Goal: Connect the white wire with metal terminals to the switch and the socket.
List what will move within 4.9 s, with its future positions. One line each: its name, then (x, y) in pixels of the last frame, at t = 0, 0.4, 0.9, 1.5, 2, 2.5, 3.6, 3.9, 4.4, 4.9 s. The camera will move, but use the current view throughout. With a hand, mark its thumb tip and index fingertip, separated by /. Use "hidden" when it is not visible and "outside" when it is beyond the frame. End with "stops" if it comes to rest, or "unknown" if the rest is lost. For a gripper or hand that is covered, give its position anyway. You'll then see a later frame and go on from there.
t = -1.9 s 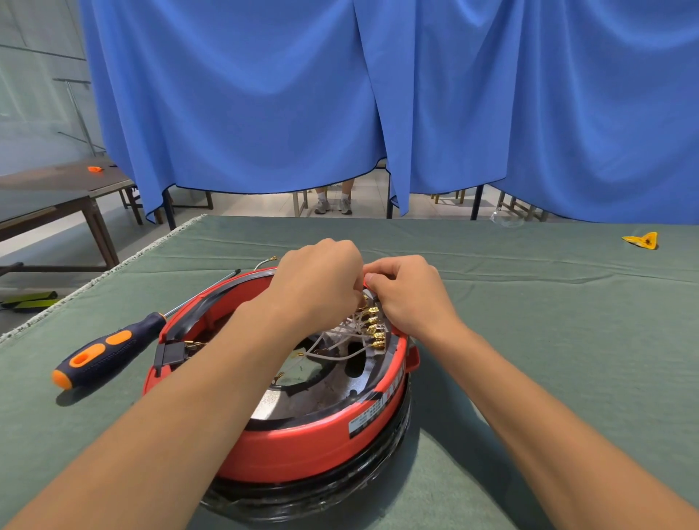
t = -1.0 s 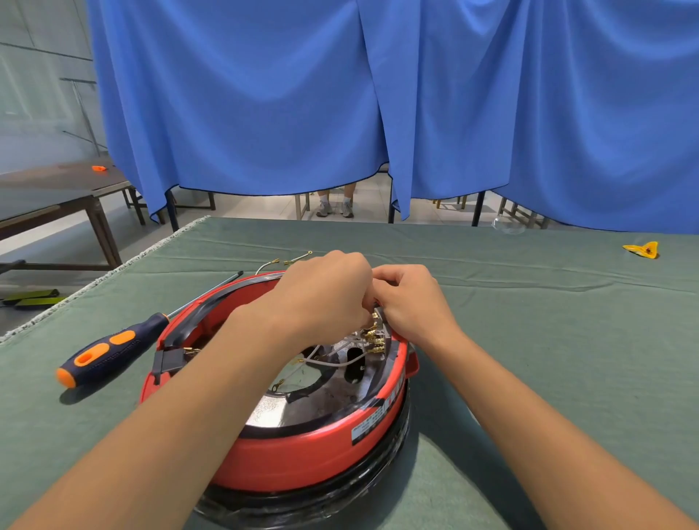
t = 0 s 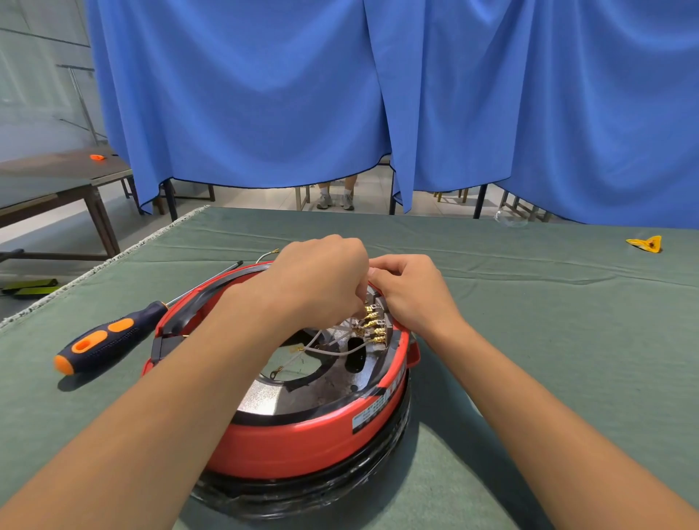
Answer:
left hand: (365, 298)/(365, 301) (361, 296)/(360, 303) (362, 294)/(360, 300) (362, 292)/(365, 301) (361, 287)/(366, 292) (359, 289)/(368, 290) (369, 298)/(372, 302) (365, 291)/(370, 299) (368, 301)/(375, 302) (382, 317)/(380, 320)
right hand: (369, 265)/(355, 264) (371, 265)/(355, 264) (371, 265)/(355, 264) (371, 265)/(356, 263) (371, 265)/(355, 268) (370, 266)/(353, 271) (383, 267)/(406, 307) stops

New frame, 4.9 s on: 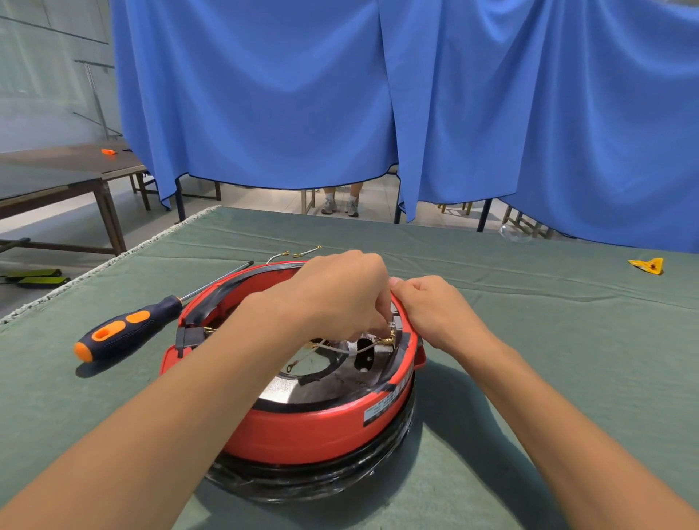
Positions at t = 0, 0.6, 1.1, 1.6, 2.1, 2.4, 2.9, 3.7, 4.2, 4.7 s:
round red and black appliance base: (295, 370) (296, 369) (295, 369) (295, 369) (293, 369) (293, 368) (292, 369) (292, 368) (295, 370) (326, 405)
long white wire with metal terminals: hidden hidden hidden hidden hidden hidden hidden hidden (340, 308) (363, 324)
left hand: (392, 323)/(389, 325) (387, 320)/(378, 326) (384, 322)/(379, 326) (384, 322)/(377, 326) (385, 323)/(377, 327) (384, 322)/(377, 328) (385, 322)/(376, 327) (387, 317)/(384, 328) (350, 282)/(346, 304) (367, 291)/(357, 309)
right hand: (390, 273)/(410, 312) (389, 272)/(403, 314) (390, 273)/(403, 317) (389, 271)/(405, 313) (388, 272)/(403, 314) (388, 274)/(405, 314) (388, 273)/(402, 315) (391, 274)/(407, 312) (361, 290)/(374, 298) (378, 278)/(394, 288)

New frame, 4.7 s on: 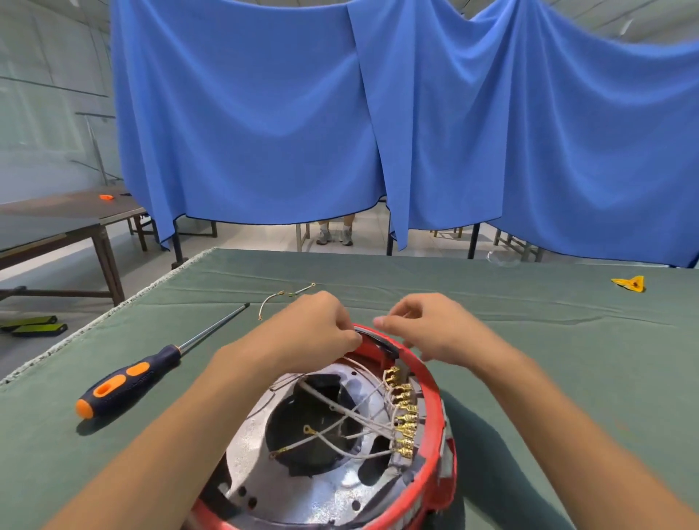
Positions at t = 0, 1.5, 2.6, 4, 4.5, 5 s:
round red and black appliance base: (322, 448) (406, 428) (405, 431) (405, 430) (402, 425) (400, 416)
long white wire with metal terminals: (355, 364) (461, 395) hidden hidden hidden (416, 362)
left hand: (357, 331)/(349, 349) (353, 329)/(371, 307) (341, 328)/(363, 315) (337, 327)/(345, 313) (335, 328)/(342, 314) (298, 311)/(304, 324)
right hand: (367, 317)/(383, 326) (375, 325)/(379, 341) (373, 335)/(374, 346) (372, 328)/(374, 334) (364, 325)/(374, 330) (364, 297)/(368, 297)

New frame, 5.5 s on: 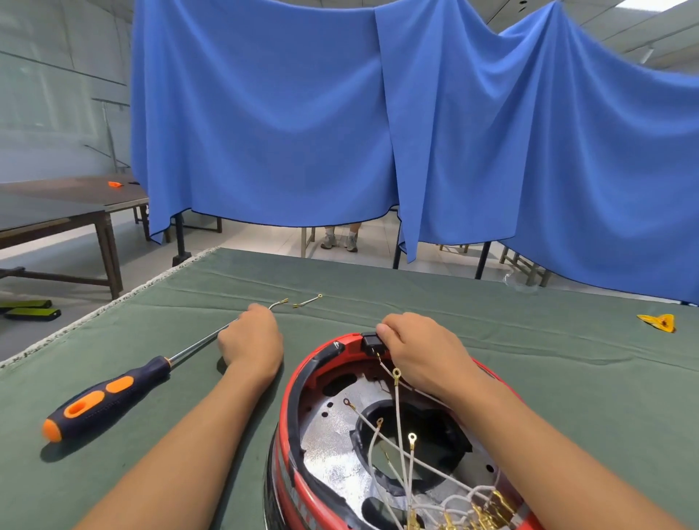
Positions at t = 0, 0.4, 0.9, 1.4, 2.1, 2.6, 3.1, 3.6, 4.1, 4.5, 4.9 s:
short white wire with metal terminals: (272, 306) (281, 311) (295, 327) (359, 277) (382, 306) (364, 345) (366, 347) (386, 353) (391, 349) (390, 382) (387, 389)
left hand: (258, 327)/(253, 321) (246, 331)/(251, 325) (261, 334)/(264, 330) (332, 293)/(326, 313) (365, 326)/(347, 346) (359, 281)/(380, 280) (366, 298)/(375, 298) (360, 299)/(362, 310) (356, 307)/(359, 313) (364, 327)/(364, 331) (362, 324)/(367, 329)
right hand: (378, 318)/(393, 346) (385, 314)/(389, 341) (375, 309)/(389, 347) (380, 304)/(379, 308) (408, 279)/(398, 298) (377, 307)/(373, 331) (366, 311)/(371, 346) (360, 315)/(362, 339) (371, 322)/(381, 348) (382, 360)/(397, 373) (378, 359)/(391, 374)

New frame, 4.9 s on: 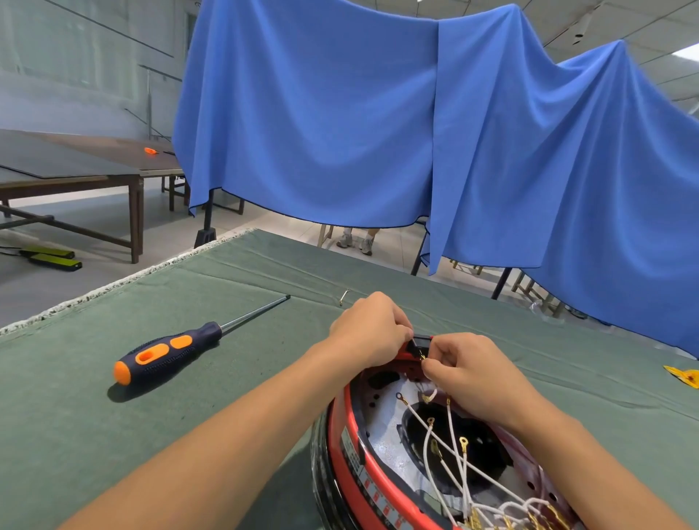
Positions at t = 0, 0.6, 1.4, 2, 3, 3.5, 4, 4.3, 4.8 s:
short white wire with metal terminals: (434, 391) (430, 391) (418, 387) (413, 382) stops
short white wire with metal terminals: (343, 296) (343, 296) (343, 296) (343, 296) (367, 285) (487, 310) (483, 337) (498, 325) (490, 335)
left hand: (410, 325)/(412, 331) (410, 326)/(414, 331) (409, 322)/(409, 329) (365, 320)/(366, 334) (355, 292)/(355, 305) (456, 302)/(455, 322) (486, 330)/(478, 351) (472, 313)/(485, 320) (481, 323)/(479, 332)
right hand: (423, 361)/(437, 378) (424, 360)/(436, 377) (418, 353)/(428, 372) (442, 318)/(446, 338) (440, 302)/(445, 344) (518, 302)/(507, 280) (486, 344)/(474, 340) (491, 333)/(484, 344) (483, 332)/(475, 349)

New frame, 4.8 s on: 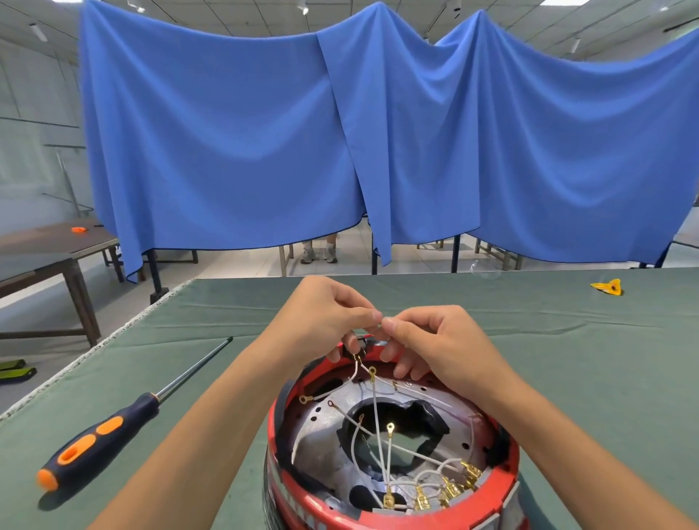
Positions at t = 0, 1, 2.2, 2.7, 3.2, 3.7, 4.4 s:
round red and black appliance base: (391, 446) (398, 443) (403, 448) (406, 455) (387, 456) (386, 447) (365, 369)
short white wire with metal terminals: (381, 323) (362, 359) (363, 362) (360, 362) (358, 362) (356, 362) (360, 320)
left hand: (380, 313)/(379, 321) (343, 339)/(359, 337) (335, 338)/(357, 331) (335, 339)/(357, 330) (322, 345)/(344, 330) (277, 396)/(275, 399) (275, 357)/(266, 403)
right hand: (380, 321)/(375, 339) (359, 351)/(368, 360) (361, 345)/(371, 355) (360, 346)/(370, 351) (351, 341)/(358, 346) (352, 329)/(365, 351) (372, 382)/(377, 386)

